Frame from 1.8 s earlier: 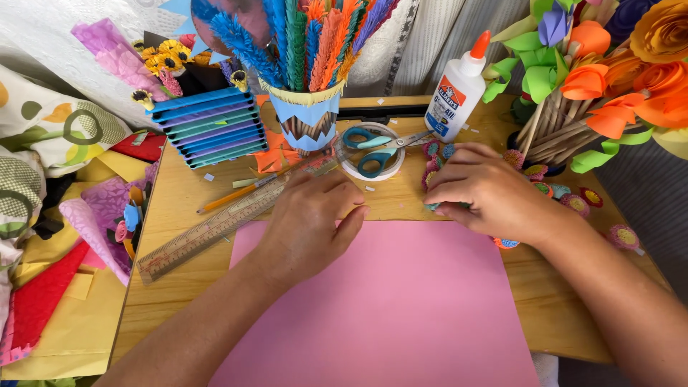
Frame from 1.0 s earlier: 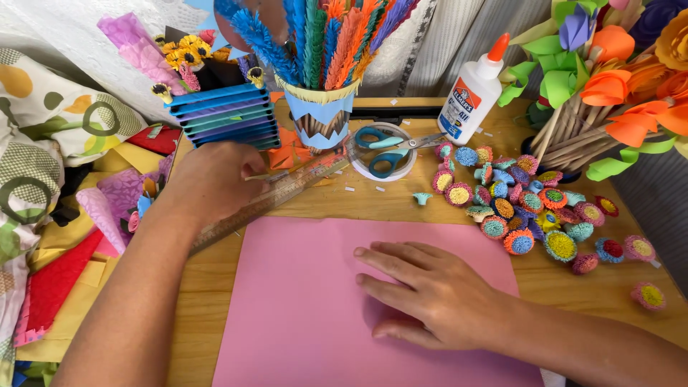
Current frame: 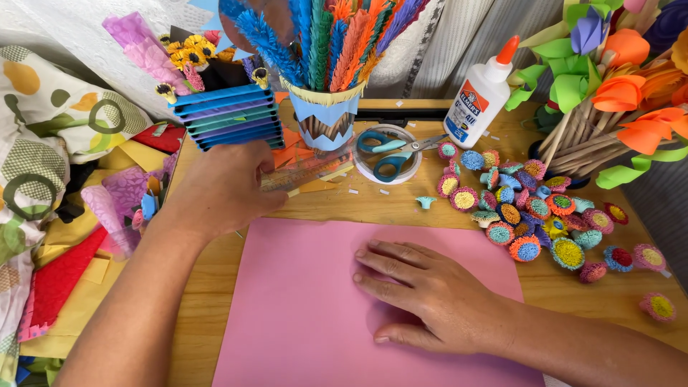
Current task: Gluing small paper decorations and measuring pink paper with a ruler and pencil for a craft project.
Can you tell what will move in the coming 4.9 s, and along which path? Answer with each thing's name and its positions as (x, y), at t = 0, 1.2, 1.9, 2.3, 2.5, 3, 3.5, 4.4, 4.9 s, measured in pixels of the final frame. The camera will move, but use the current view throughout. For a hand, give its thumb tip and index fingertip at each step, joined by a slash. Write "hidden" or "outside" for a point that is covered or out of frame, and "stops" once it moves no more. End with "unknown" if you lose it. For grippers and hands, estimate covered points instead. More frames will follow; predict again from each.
clear plastic ruler: (253, 189) (350, 265) (362, 262) (363, 261) (364, 261) (368, 257) (375, 253) (370, 253) (368, 253)
yellow pencil: (317, 172) (317, 172) (317, 172) (317, 172) (317, 172) (317, 172) (317, 172) (287, 189) (283, 183)
left hand: (274, 196)/(258, 184) (358, 284)/(354, 260) (364, 277)/(354, 261) (366, 278)/(356, 260) (365, 279)/(355, 261) (371, 274)/(364, 255) (378, 272)/(367, 254) (269, 183)/(265, 186) (252, 183)/(253, 184)
right hand: (374, 339)/(355, 278) (368, 352)/(361, 326) (501, 253)/(484, 240) (507, 244)/(489, 228) (498, 242)/(485, 226) (462, 316)/(459, 298) (399, 316)/(391, 287) (381, 313)/(382, 281) (380, 313)/(380, 280)

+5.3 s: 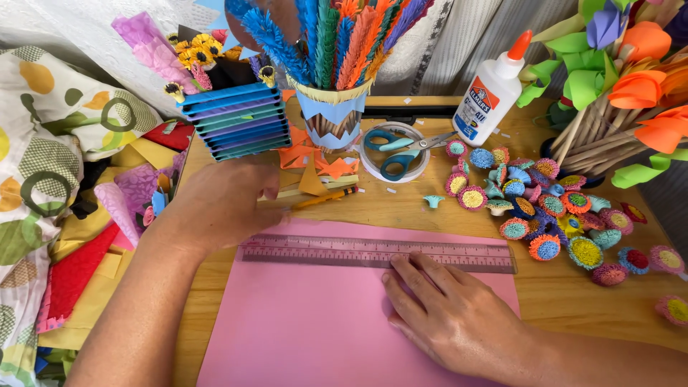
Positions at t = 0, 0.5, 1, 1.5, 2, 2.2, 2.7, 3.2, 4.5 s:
clear plastic ruler: (376, 254) (376, 254) (376, 254) (376, 254) (367, 243) (363, 241) (361, 239) (362, 239) (368, 235)
yellow pencil: (296, 204) (281, 196) (276, 191) (215, 159) (222, 312) (230, 313) (233, 314) (231, 311) (224, 309)
left hand: (274, 213)/(266, 203) (247, 208)/(247, 208) (229, 195)/(247, 186) (213, 186)/(201, 172) (249, 288)/(237, 265) (264, 307)/(240, 284) (272, 312)/(243, 277) (271, 316)/(247, 274) (268, 319)/(245, 277)
right hand: (388, 313)/(388, 279) (385, 329)/(387, 278) (388, 328)/(387, 277) (387, 327)/(384, 274) (387, 329)/(379, 270) (386, 331)/(377, 269) (385, 331)/(375, 270) (390, 332)/(378, 271) (382, 334)/(378, 268)

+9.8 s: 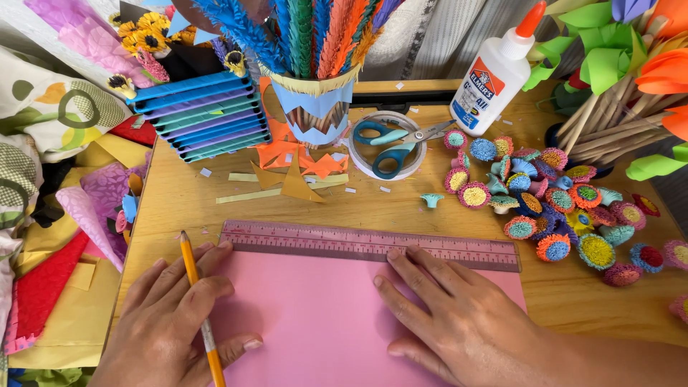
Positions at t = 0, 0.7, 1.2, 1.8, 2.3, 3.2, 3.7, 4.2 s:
yellow pencil: (206, 330) (214, 321) (216, 323) (274, 279) (456, 285) (475, 282) (455, 269) (326, 241)
left hand: (255, 347)/(226, 293) (260, 331)/(225, 276) (261, 328)/(228, 274) (387, 270)/(392, 288) (510, 292)/(513, 289) (517, 286)/(521, 287) (493, 279)/(496, 289) (376, 266)/(377, 271)
right hand: (387, 350)/(380, 285) (409, 248)/(376, 251) (426, 238)/(382, 249) (433, 239)/(391, 245) (436, 257)/(396, 253) (434, 247)/(393, 249) (447, 254)/(405, 248) (435, 243)/(392, 247)

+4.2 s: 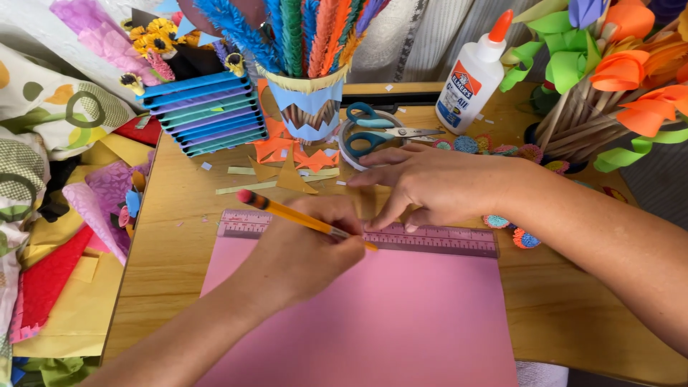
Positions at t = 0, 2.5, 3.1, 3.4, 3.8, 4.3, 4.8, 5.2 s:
clear plastic ruler: (359, 233) (356, 260) (347, 256) (350, 264) (346, 257) (339, 258) stops
yellow pencil: (307, 221) (250, 323) (234, 318) (233, 308) (154, 305) (165, 329) stops
left hand: (353, 244)/(354, 249) (264, 273)/(282, 274) (257, 275)/(272, 266) (271, 268)/(257, 263) (182, 245)/(188, 238) (193, 289)/(195, 277) (204, 290)/(187, 276) (205, 290)/(187, 281)
right hand: (413, 228)/(373, 232) (405, 347)/(383, 308) (393, 333)/(369, 287) (409, 333)/(372, 299) (410, 332)/(373, 296) (405, 324)/(369, 293) (402, 316)/(372, 287) (402, 315)/(374, 285)

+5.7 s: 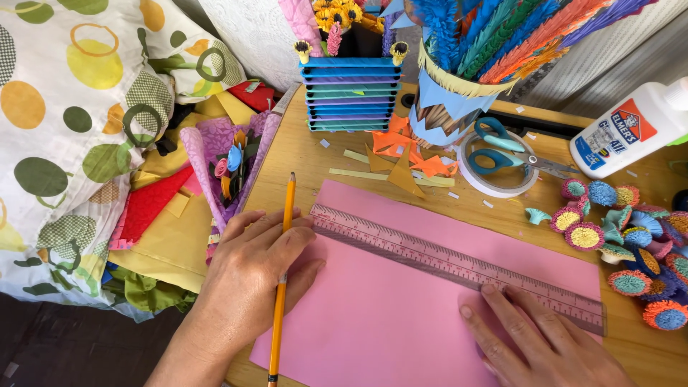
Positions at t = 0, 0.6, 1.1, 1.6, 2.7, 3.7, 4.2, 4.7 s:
yellow pencil: (282, 282) (282, 271) (284, 257) (283, 257) (283, 272) stops
left hand: (317, 260)/(307, 243) (330, 263)/(314, 236) (328, 262)/(319, 233) (329, 263)/(318, 236) (329, 263)/(313, 241) stops
right hand: (489, 344)/(469, 305) (502, 349)/(468, 305) (498, 354)/(469, 306) (496, 355)/(469, 306) (503, 352)/(468, 306) (500, 348)/(467, 305) (487, 351)/(464, 305) (507, 288)/(463, 267)

